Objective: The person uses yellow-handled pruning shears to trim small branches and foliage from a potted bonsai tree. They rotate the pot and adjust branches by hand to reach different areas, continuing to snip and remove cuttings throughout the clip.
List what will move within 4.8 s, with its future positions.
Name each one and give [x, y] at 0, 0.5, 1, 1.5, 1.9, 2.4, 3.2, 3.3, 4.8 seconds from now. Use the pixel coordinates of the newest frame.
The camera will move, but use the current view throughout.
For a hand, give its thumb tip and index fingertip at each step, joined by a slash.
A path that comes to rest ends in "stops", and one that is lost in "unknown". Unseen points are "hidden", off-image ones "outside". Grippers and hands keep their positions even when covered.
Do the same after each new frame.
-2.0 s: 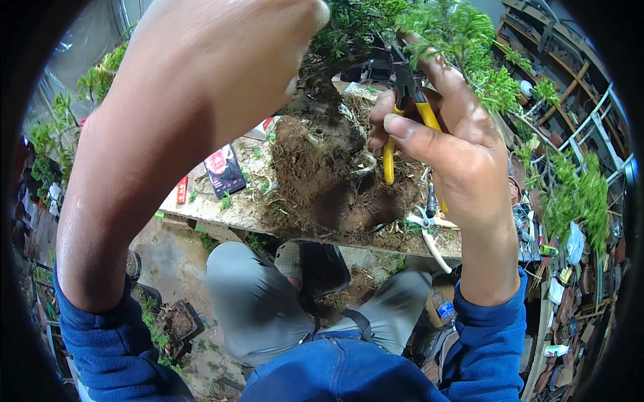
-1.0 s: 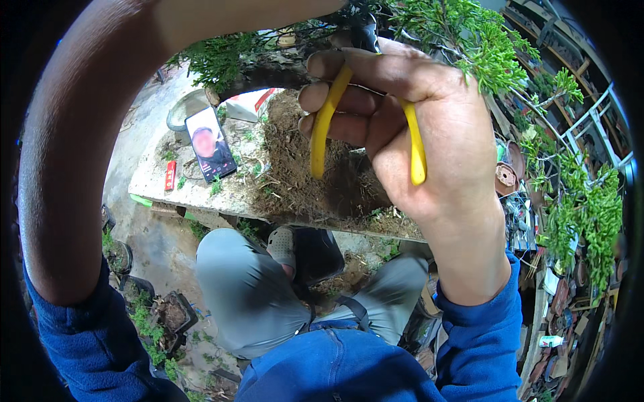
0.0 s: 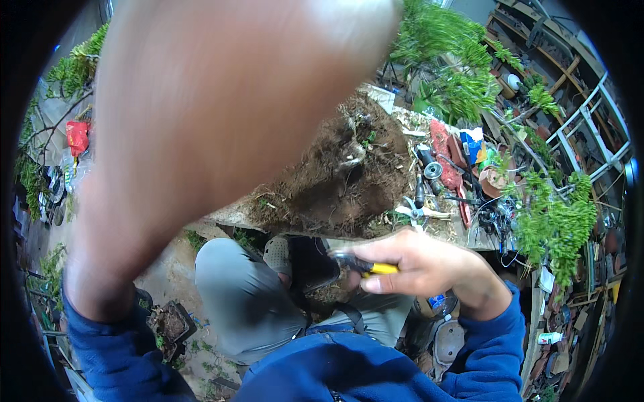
yellow-handled pruning shears: [366, 266] [356, 322] [483, 261] [573, 76] [444, 65] [403, 51] [389, 45] [389, 47] [389, 35]
juniper bonsai tree: [377, 100] [303, 31] [308, 37] [310, 60] [312, 80] [327, 65] [313, 56] [312, 57] [297, 70]
left hand: [289, 55]/[321, 31] [363, 105]/[362, 51] [406, 133]/[455, 82] [426, 158]/[458, 138] [406, 159]/[437, 129] [386, 164]/[420, 139] [378, 178]/[408, 151] [378, 178]/[409, 152] [408, 159]/[424, 139]
right hand: [366, 289]/[340, 265] [349, 336]/[346, 319] [508, 254]/[489, 229] [566, 149]/[550, 35] [466, 106]/[440, 41] [467, 79]/[440, 32] [444, 75]/[431, 58] [443, 74]/[428, 56] [444, 62]/[388, 0]

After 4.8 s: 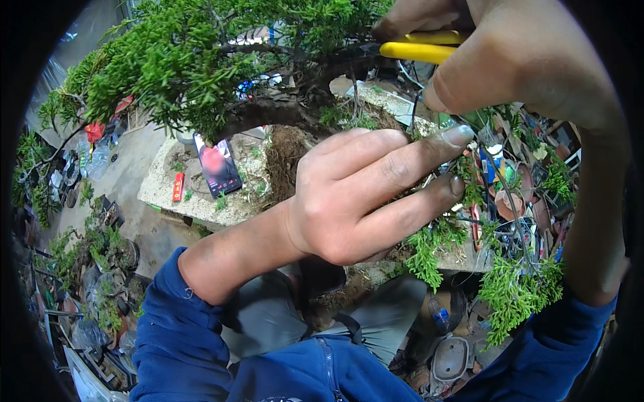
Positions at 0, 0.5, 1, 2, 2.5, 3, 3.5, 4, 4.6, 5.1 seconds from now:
yellow-handled pruning shears: [408, 48] [399, 39] [451, 30] [370, 215] [311, 217] [308, 220] [314, 224] [558, 159] [370, 172] [369, 183]
juniper bonsai tree: [302, 85] [309, 84] [308, 83] [348, 55] [343, 55] [331, 43] [338, 45] [310, 62] [312, 62] [324, 51]
left hand: [419, 192]/[439, 174] [416, 193]/[436, 176] [418, 200]/[445, 174] [304, 48]/[292, 48] [246, 86]/[241, 94] [293, 78]/[307, 70] [305, 82]/[313, 80] [275, 142]/[280, 117] [283, 113]/[290, 109] [311, 98]/[312, 83]
right hand: [469, 85]/[408, 6] [467, 91]/[410, 13] [494, 110]/[413, 13] [406, 214]/[365, 173] [378, 242]/[340, 196] [377, 249]/[337, 204] [380, 248]/[345, 203] [552, 191]/[542, 127] [374, 205]/[355, 149] [384, 229]/[359, 164]

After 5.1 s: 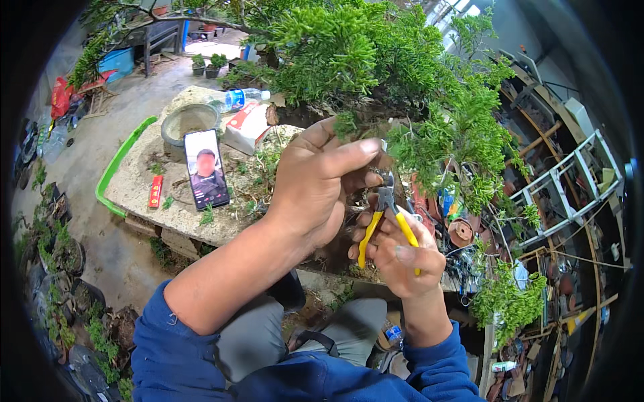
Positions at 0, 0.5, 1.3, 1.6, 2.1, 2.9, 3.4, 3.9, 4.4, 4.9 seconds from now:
yellow-handled pruning shears: [387, 215] [374, 230] [374, 243] [366, 248] [352, 259] [335, 271] [336, 283] [456, 224] [502, 124] [458, 113]
juniper bonsai tree: [367, 95] [374, 102] [370, 100] [371, 98] [365, 94] [346, 111] [358, 115] [366, 132] [356, 115] [363, 108]
left hand: [372, 142]/[363, 125] [380, 125]/[384, 143] [384, 122]/[370, 118] [382, 131]/[375, 119] [368, 153]/[358, 127] [333, 147]/[319, 139] [314, 208]/[293, 204] [421, 108]/[449, 84] [397, 66]/[393, 44] [393, 66]/[398, 47]
right hand: [403, 252]/[375, 198] [389, 266]/[361, 214] [388, 278]/[360, 229] [380, 279]/[353, 235] [364, 286]/[339, 246] [342, 294]/[320, 262] [351, 300]/[326, 264] [454, 260]/[444, 207] [502, 142]/[500, 106] [457, 139]/[445, 100]

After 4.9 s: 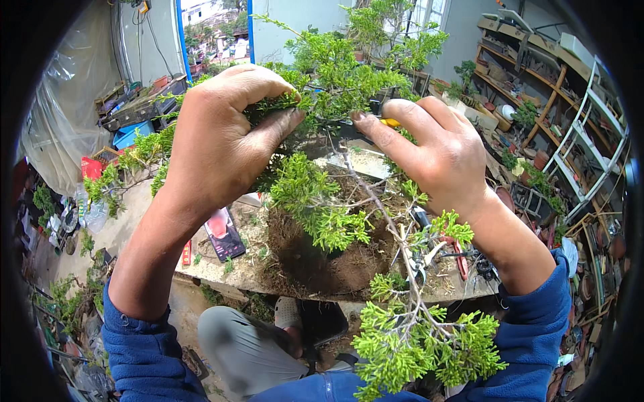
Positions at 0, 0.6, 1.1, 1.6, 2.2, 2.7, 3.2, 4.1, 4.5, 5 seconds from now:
yellow-handled pruning shears: [386, 122] [374, 164] [366, 151] [391, 150] [430, 135] [376, 127] [378, 120] [382, 118] [371, 120] [376, 128]
juniper bonsai tree: [320, 146] [316, 149] [312, 154] [311, 151] [312, 157] [317, 155] [322, 152] stops
left hand: [288, 115]/[284, 96] [290, 119]/[286, 96] [285, 125]/[283, 105] [287, 127]/[289, 100] [286, 169]/[292, 127] [292, 163]/[287, 119] [290, 164]/[288, 119] [289, 171]/[288, 141] [283, 170]/[287, 142] [282, 159]/[284, 137]
right hand: [400, 149]/[362, 116] [393, 192]/[368, 141] [372, 176]/[359, 130] [401, 177]/[387, 141] [445, 166]/[421, 97] [405, 147]/[361, 124] [406, 147]/[363, 118] [412, 131]/[371, 114] [414, 128]/[397, 142] [393, 149]/[372, 144]

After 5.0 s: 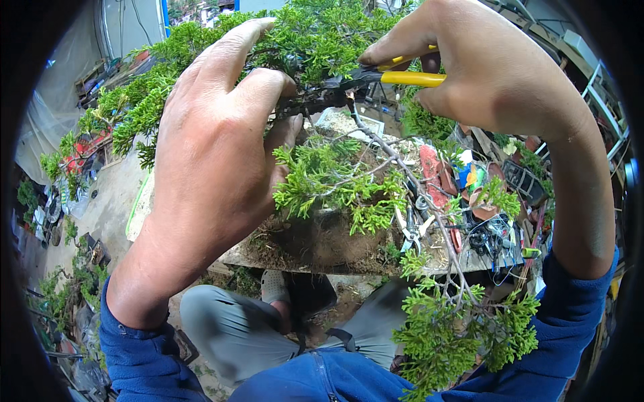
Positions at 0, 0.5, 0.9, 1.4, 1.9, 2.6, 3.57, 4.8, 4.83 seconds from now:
yellow-handled pruning shears: [394, 74] [384, 70] [380, 73] [377, 88] [375, 100] [358, 74] [371, 51] [507, 28] [500, 29]
juniper bonsai tree: [317, 111] [312, 106] [300, 102] [298, 97] [294, 99] [292, 100] [316, 98] [323, 101] [323, 100]
left hand: [275, 110]/[279, 83] [259, 117]/[269, 89] [258, 118]/[268, 97] [253, 116]/[250, 107] [268, 153]/[265, 118] [260, 152]/[262, 120] [258, 134]/[293, 79] [287, 131]/[313, 80] [288, 131]/[314, 81]
right hand: [417, 98]/[387, 93] [434, 88]/[389, 78] [404, 65]/[353, 45] [384, 80]/[356, 62] [415, 107]/[381, 77] [408, 78]/[407, 70] [407, 76]/[384, 45] [480, 54]/outside [478, 59]/outside

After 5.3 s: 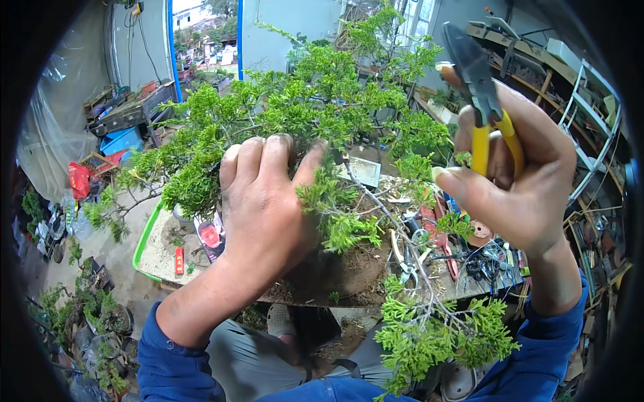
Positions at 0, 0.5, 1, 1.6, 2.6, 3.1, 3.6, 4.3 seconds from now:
yellow-handled pruning shears: [487, 116] [386, 190] [394, 161] [439, 252] [391, 176] [372, 176] [360, 180] [370, 241]
juniper bonsai tree: [322, 146] [310, 139] [333, 130] [280, 202] [298, 191] [292, 188] [286, 194] [291, 205]
left hand: [300, 189]/[315, 147] [318, 194]/[313, 164] [312, 175]/[305, 175] [312, 179]/[328, 153] [384, 259]/[381, 239] [376, 265]/[378, 244] [372, 262]/[367, 250] [268, 213]/[287, 168]
right hand: [453, 175]/[458, 76] [397, 214]/[397, 177] [399, 192]/[390, 156] [464, 243]/[433, 221] [378, 154]/[378, 143] [345, 165]/[360, 146] [344, 180]/[358, 154] [399, 291]/[347, 190]

